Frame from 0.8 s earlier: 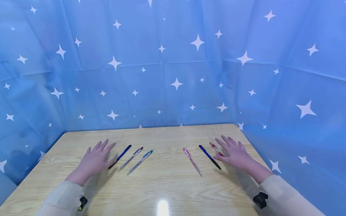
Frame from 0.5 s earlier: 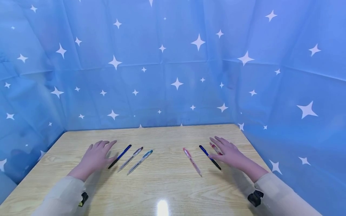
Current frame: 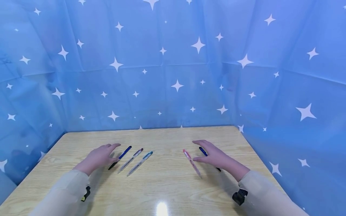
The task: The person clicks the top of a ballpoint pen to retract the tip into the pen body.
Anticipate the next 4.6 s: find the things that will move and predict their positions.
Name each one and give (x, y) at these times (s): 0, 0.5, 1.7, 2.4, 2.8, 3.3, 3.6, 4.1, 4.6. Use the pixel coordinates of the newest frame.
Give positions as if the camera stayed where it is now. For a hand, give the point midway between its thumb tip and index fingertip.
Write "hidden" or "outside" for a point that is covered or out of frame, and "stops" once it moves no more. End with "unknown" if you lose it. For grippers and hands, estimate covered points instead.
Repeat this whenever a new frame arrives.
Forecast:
dark blue pen with black grip: (121, 157) (121, 157) (126, 156) (143, 149) (151, 149) (157, 149) (161, 150) (164, 149) (165, 151)
left hand: (123, 154) (124, 160) (126, 161) (143, 158) (153, 159) (160, 158) (164, 161) (168, 160) (168, 161)
right hand: (197, 150) (178, 158) (159, 160) (159, 146) (161, 140) (166, 134) (166, 134) (169, 134) (170, 136)

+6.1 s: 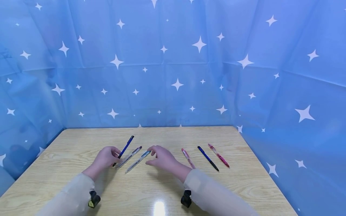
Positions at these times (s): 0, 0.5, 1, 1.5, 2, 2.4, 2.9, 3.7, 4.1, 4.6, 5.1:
clear pen with maroon top: (129, 157) (129, 157) (129, 157) (129, 157) (132, 158) (134, 158) (147, 151) (168, 148) (173, 149) stops
left hand: (125, 159) (118, 161) (119, 159) (129, 158) (132, 162) (132, 161) (145, 155) (166, 154) (172, 154) stops
right hand: (150, 157) (148, 164) (148, 163) (152, 161) (153, 164) (153, 158) (159, 143) (170, 133) (173, 132) stops

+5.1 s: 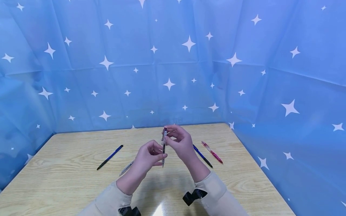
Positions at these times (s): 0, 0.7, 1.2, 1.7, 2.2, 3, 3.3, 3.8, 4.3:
clear pen with maroon top: (164, 146) (164, 147) (150, 145) (132, 148) (123, 155) (124, 157) stops
clear pen with teal top: (126, 169) (126, 169) (126, 169) (126, 169) (126, 169) (126, 169) (126, 169) (126, 169) (138, 164)
left hand: (168, 154) (168, 154) (152, 152) (132, 155) (123, 161) (122, 163) (122, 159) (133, 162) (135, 169)
right hand: (168, 133) (168, 134) (159, 133) (151, 140) (144, 151) (141, 158) (140, 158) (145, 160) (149, 165)

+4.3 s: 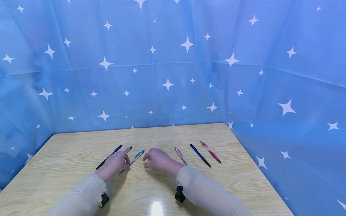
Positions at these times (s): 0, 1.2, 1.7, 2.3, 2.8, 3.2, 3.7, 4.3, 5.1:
clear pen with teal top: (133, 161) (145, 153) (155, 147) (161, 143) (162, 144) (163, 144) (163, 143) (149, 147) (134, 157)
left hand: (133, 168) (146, 159) (158, 154) (165, 150) (166, 151) (167, 151) (167, 150) (152, 155) (136, 164)
right hand: (148, 165) (161, 146) (166, 133) (170, 128) (170, 128) (170, 129) (170, 128) (159, 134) (153, 155)

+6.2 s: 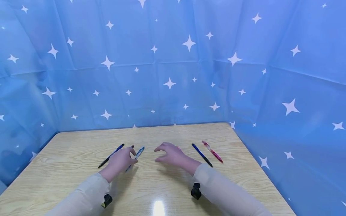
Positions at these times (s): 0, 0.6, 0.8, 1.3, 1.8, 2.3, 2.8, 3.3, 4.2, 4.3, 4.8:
light pink pen: (185, 158) (185, 158) (185, 158) (185, 158) (185, 158) (185, 160) (177, 156) (173, 144) (163, 139) stops
left hand: (140, 160) (156, 158) (160, 158) (172, 160) (176, 163) (175, 163) (171, 156) (168, 139) (167, 122) stops
right hand: (159, 156) (178, 155) (183, 158) (187, 164) (187, 165) (189, 165) (183, 160) (178, 150) (167, 147) stops

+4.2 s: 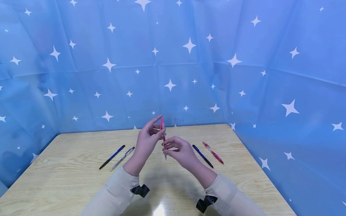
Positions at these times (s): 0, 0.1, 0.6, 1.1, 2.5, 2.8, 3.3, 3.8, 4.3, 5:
light pink pen: (164, 139) (165, 139) (165, 140) (164, 141) (184, 150) (186, 155) (185, 158) stops
left hand: (168, 123) (168, 123) (169, 125) (169, 127) (173, 148) (172, 155) (170, 162) (171, 163) (177, 162) (187, 164)
right hand: (168, 148) (167, 147) (168, 148) (168, 149) (189, 156) (192, 161) (190, 165) (191, 166) (204, 159) (206, 163)

